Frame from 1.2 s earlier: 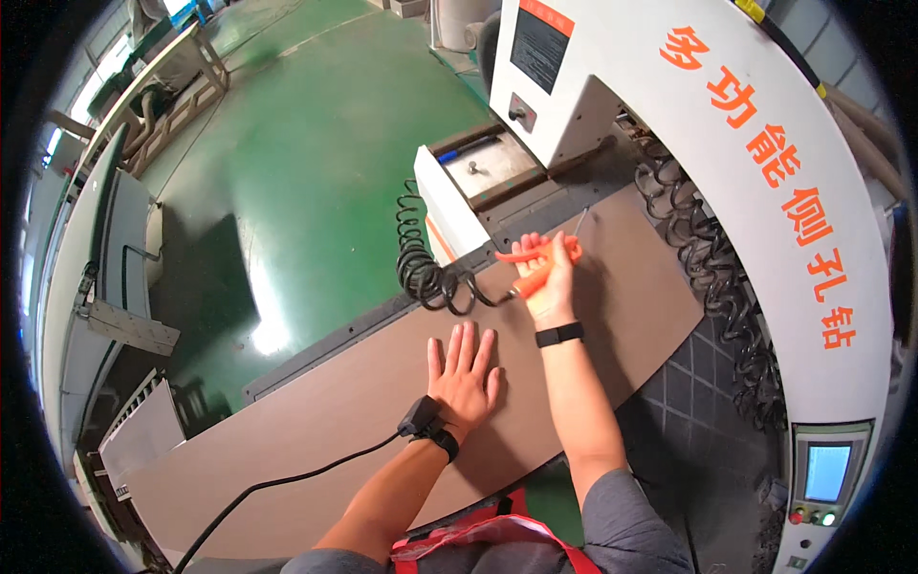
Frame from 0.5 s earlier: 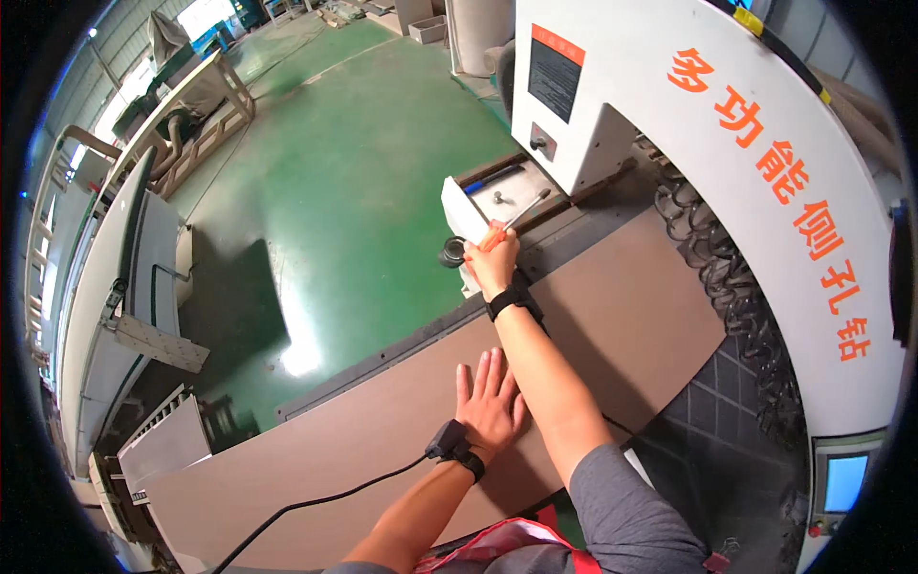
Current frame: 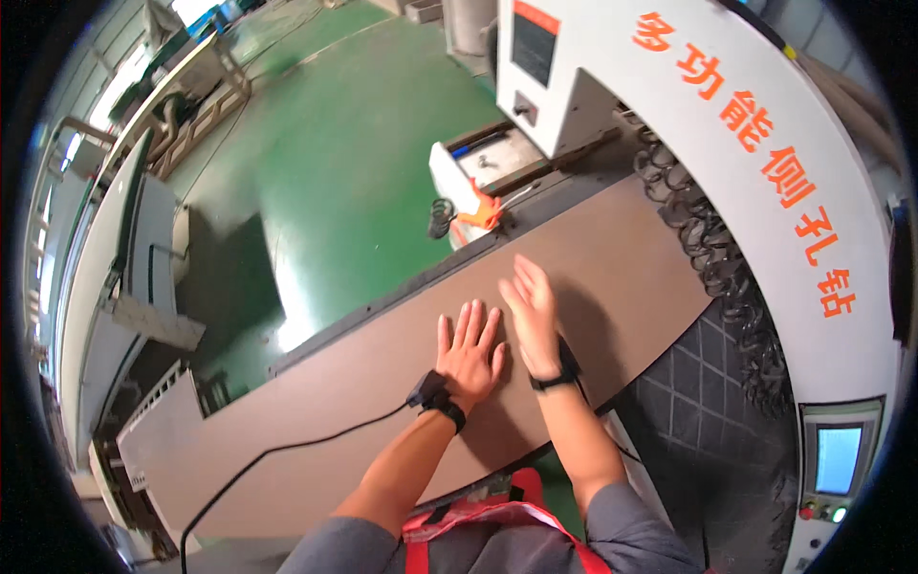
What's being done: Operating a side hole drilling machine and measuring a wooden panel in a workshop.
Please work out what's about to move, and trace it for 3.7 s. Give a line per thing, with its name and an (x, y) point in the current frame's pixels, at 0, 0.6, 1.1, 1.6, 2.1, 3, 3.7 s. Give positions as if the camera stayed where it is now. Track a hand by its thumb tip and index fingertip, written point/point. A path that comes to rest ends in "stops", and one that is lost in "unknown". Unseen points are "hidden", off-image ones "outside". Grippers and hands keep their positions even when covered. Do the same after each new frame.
long brown wooden panel: (387, 390) (311, 440) (325, 446) (334, 436) (315, 446) (316, 460) (315, 495)
left hand: (501, 347)/(493, 310) (506, 337)/(499, 308) (256, 370)/(240, 357) (260, 380)/(255, 389) (262, 377)/(259, 380) (223, 411)/(226, 399) (198, 425)/(201, 418)
right hand: (504, 285)/(520, 259) (496, 449)/(479, 454) (510, 436)/(507, 430) (396, 489)/(399, 476) (351, 491)/(356, 480) (366, 509)/(367, 499) (362, 544)/(350, 526)

